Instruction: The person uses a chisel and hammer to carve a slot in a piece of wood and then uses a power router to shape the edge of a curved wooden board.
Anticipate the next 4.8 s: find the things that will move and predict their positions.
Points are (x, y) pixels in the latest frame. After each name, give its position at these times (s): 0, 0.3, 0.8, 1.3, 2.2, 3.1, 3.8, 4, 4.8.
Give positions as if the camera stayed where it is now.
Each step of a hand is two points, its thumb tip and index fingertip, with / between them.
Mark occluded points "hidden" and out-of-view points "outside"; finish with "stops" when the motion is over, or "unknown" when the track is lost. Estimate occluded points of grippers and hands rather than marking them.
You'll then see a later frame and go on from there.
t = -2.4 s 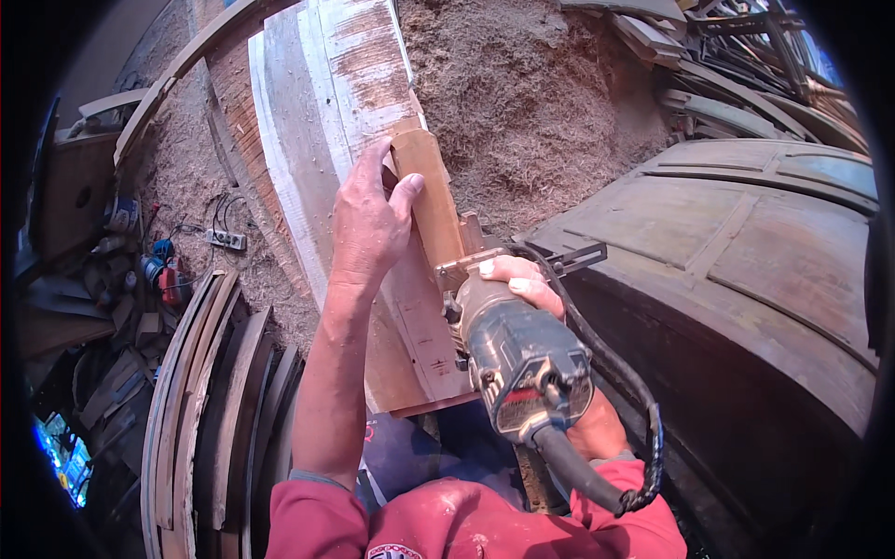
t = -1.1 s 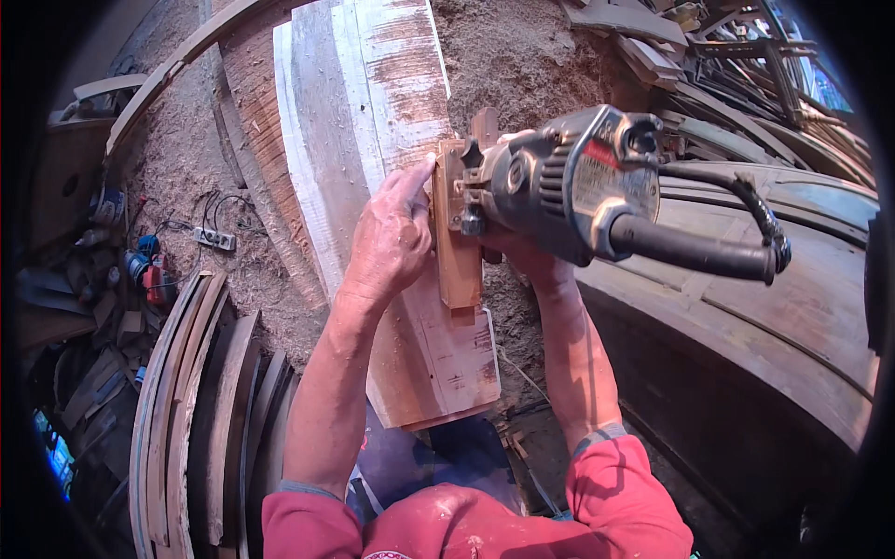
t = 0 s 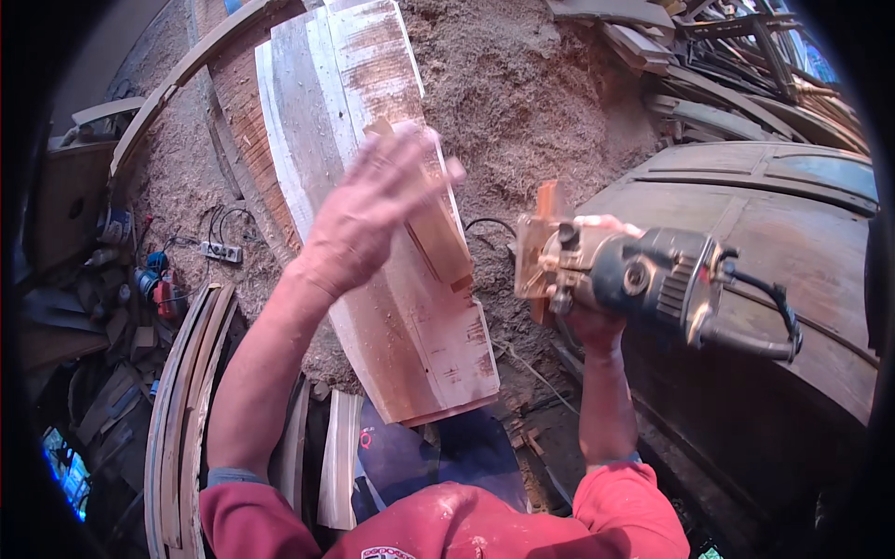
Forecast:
handheld power router: (632, 275) (566, 329) (536, 338) (536, 280) (524, 130) (585, 351) (531, 357) (541, 346) (529, 285)
short orange-brown wooden piece with tenons: (428, 217) (431, 212) (445, 214) (428, 203) (405, 213) (421, 224) (460, 228) (469, 222) (426, 212)
left hand: (383, 188)/(440, 159) (405, 172)/(387, 118) (420, 188)/(416, 148) (416, 191)/(411, 151) (407, 192)/(381, 141) (367, 224)/(338, 182) (414, 180)/(398, 143) (417, 185)/(401, 142) (406, 186)/(406, 149)
right hand: (547, 284)/(611, 220) (552, 281)/(533, 247) (490, 333)/(530, 277) (513, 213)/(480, 213) (436, 192)/(440, 135) (542, 364)/(586, 290) (497, 356)/(531, 299) (488, 333)/(528, 293) (517, 224)/(486, 221)

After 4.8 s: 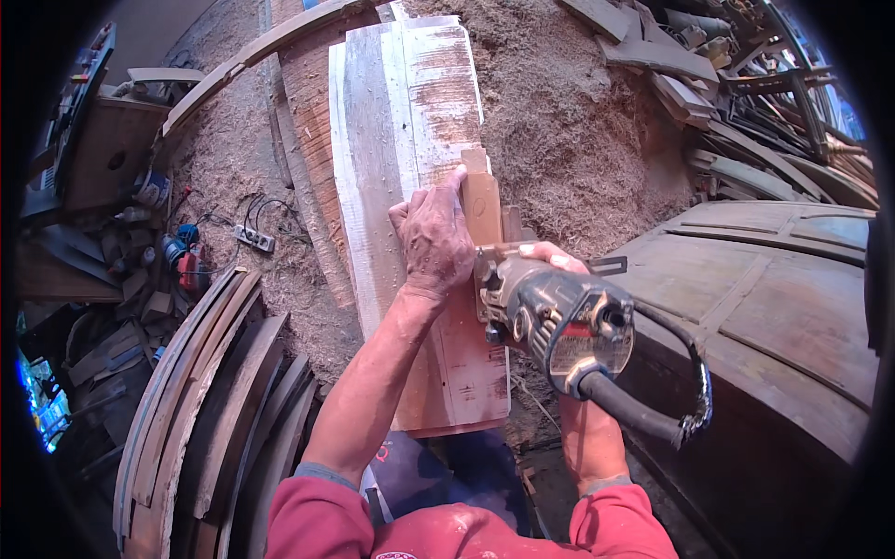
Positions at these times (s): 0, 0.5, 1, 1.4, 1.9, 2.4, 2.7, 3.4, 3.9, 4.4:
handheld power router: (557, 314) (565, 227) (569, 221) (571, 167) (621, 175) (742, 149) (738, 86) (646, 123) (623, 155) (660, 148)
short orange-brown wooden piece with tenons: (482, 224) (469, 241) (465, 236) (458, 228) (425, 211) (340, 220) stops
short tan wooden piece with tenons: (446, 44) (446, 44) (446, 44) (446, 44) (446, 44) (446, 44) (446, 44) (446, 44) (431, 44) (504, 74)
stack of wide pale wooden boards: (417, 207) (417, 207) (417, 207) (417, 207) (417, 207) (417, 207) (391, 207) (373, 222) stops
left hand: (455, 204)/(460, 170) (447, 221)/(438, 164) (498, 300)/(444, 221) (490, 304)/(455, 221) (438, 286)/(402, 228) (500, 244)/(495, 192) (470, 249)/(466, 211) (477, 58)/(464, 58) (445, 58)/(427, 58) (495, 69)/(505, 83)
right hand: (554, 255)/(526, 248) (480, 253)/(511, 189) (483, 240)/(511, 182) (488, 204)/(506, 164) (556, 197)/(601, 159) (686, 148)/(715, 139) (679, 87)/(704, 82) (606, 116)/(628, 121) (600, 150)/(615, 156) (622, 143)/(640, 141)

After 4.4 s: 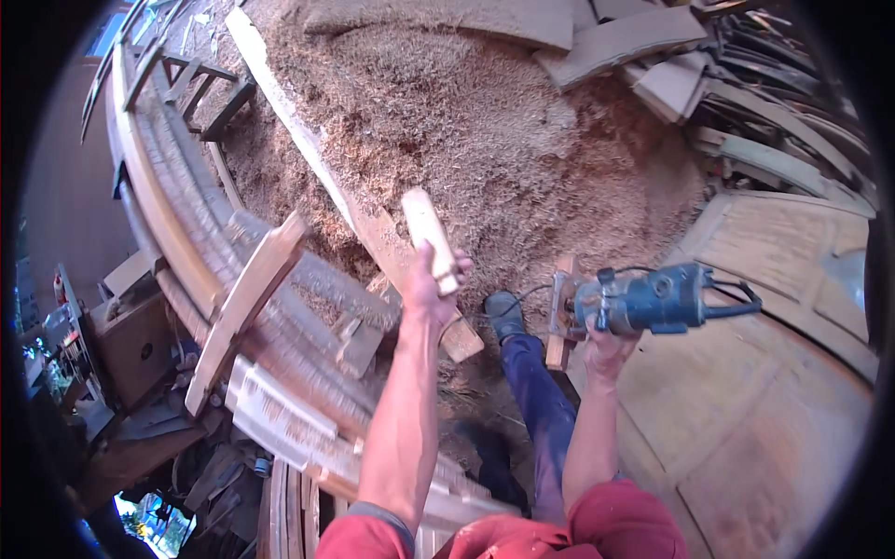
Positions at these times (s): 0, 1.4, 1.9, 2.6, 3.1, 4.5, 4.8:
handheld power router: (640, 302) (527, 543) (534, 533) (533, 523) (510, 520) (481, 473) (556, 493)
short tan wooden piece with tenons: (431, 240) (456, 474) (464, 477) (462, 475) (459, 491) (463, 473) (449, 473)
left hand: (418, 244)/(439, 241) (427, 467)/(407, 458) (442, 474)/(421, 466) (435, 478)/(422, 463) (430, 489)/(406, 477) (490, 504)/(451, 494) (471, 501)/(434, 490)
right hand: (587, 318)/(615, 291) (510, 538)/(515, 532) (507, 530)/(515, 513) (499, 516)/(510, 492) (466, 520)/(471, 493) (449, 479)/(444, 471) (505, 492)/(519, 475)

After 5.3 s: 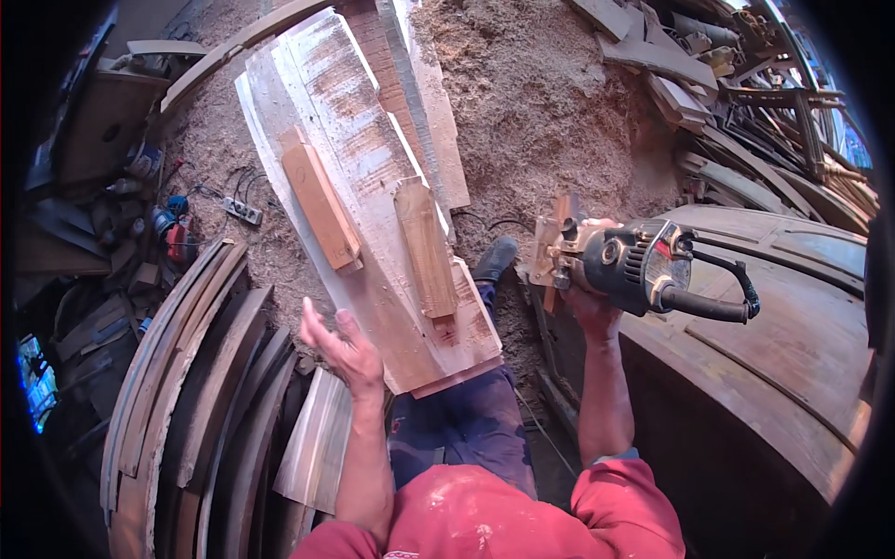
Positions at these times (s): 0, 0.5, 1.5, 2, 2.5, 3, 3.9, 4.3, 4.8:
handheld power router: (622, 263) (624, 272) (537, 358) (527, 346) (527, 275) (533, 260) (479, 116) (630, 194) (631, 278)
short tan wooden piece with tenons: (427, 252) (427, 252) (465, 229) (460, 227) (454, 231) (456, 233) (442, 243) (450, 213) (449, 271)
left hand: (358, 306)/(322, 291) (343, 284)/(312, 264) (454, 204)/(432, 169) (439, 200)/(429, 169) (427, 201)/(431, 172) (465, 301)/(432, 237) (453, 298)/(422, 231) (442, 263)/(420, 205) (437, 265)/(473, 258)
right hand: (555, 272)/(588, 230) (560, 291)/(582, 264) (495, 352)/(532, 307) (485, 335)/(525, 290) (473, 273)/(516, 212) (465, 264)/(513, 188) (437, 175)/(477, 115) (559, 210)/(586, 179) (566, 288)/(591, 255)

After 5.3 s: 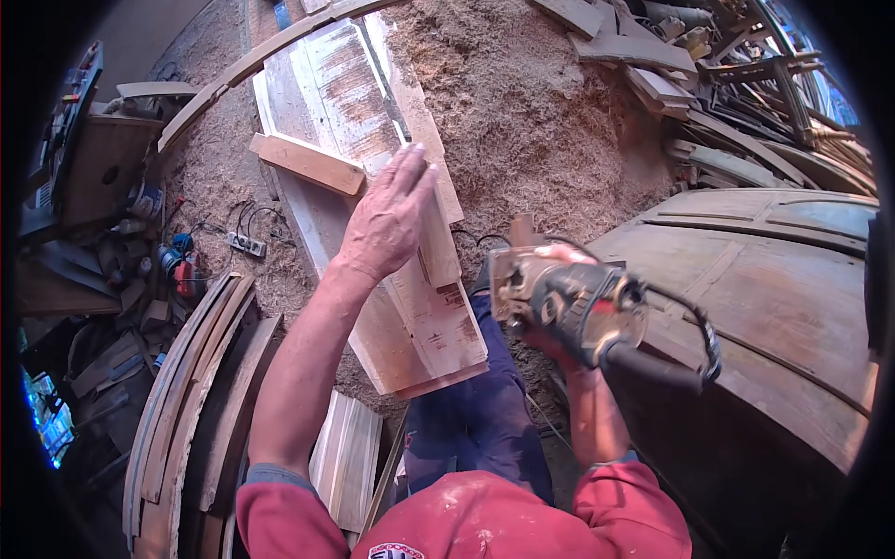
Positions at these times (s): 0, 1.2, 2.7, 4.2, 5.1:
handheld power router: (573, 305) (470, 248) (417, 126) (497, 337) (487, 293)
short tan wooden piece with tenons: (434, 231) (416, 209) (415, 241) (423, 227) (422, 213)
left hand: (410, 197)/(436, 163) (393, 223)/(373, 167) (423, 289)/(398, 258) (406, 208)/(382, 164) (402, 212)/(389, 175)
right hand: (532, 301)/(547, 254) (477, 241)/(474, 211) (458, 111)/(418, 109) (488, 326)/(500, 285) (457, 283)/(477, 239)

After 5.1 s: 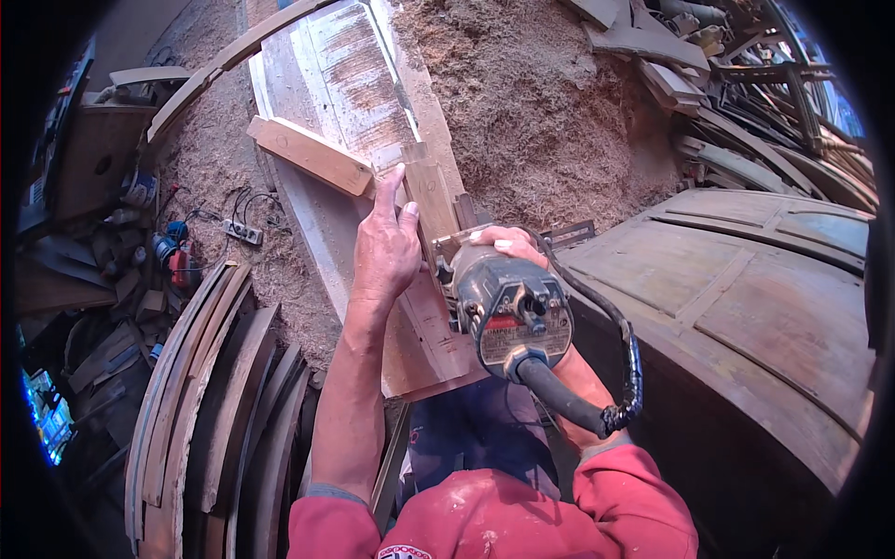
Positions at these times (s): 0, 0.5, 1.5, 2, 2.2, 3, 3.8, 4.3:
handheld power router: (506, 305) (498, 221) (507, 152) (539, 116) (560, 166) (587, 218) (603, 150) (609, 134)
short orange-brown wooden piece with tenons: (313, 157) (313, 157) (313, 157) (313, 157) (313, 157) (313, 157) (315, 206) (360, 234)
short tan wooden piece with tenons: (434, 210) (429, 217) (442, 241) (440, 224) (421, 212) (406, 215) (403, 259) (396, 226)
left hand: (412, 209)/(399, 168) (400, 212)/(400, 167) (469, 288)/(413, 244) (467, 287)/(410, 240) (465, 256)/(418, 204) (444, 259)/(392, 205) (352, 207)/(291, 182) (429, 241)/(342, 207)
right hand: (474, 291)/(499, 247) (491, 221)/(477, 198) (452, 206)/(445, 174) (473, 154)/(497, 112) (509, 206)/(533, 169) (548, 248)/(581, 213) (567, 186)/(599, 151) (573, 170)/(602, 132)

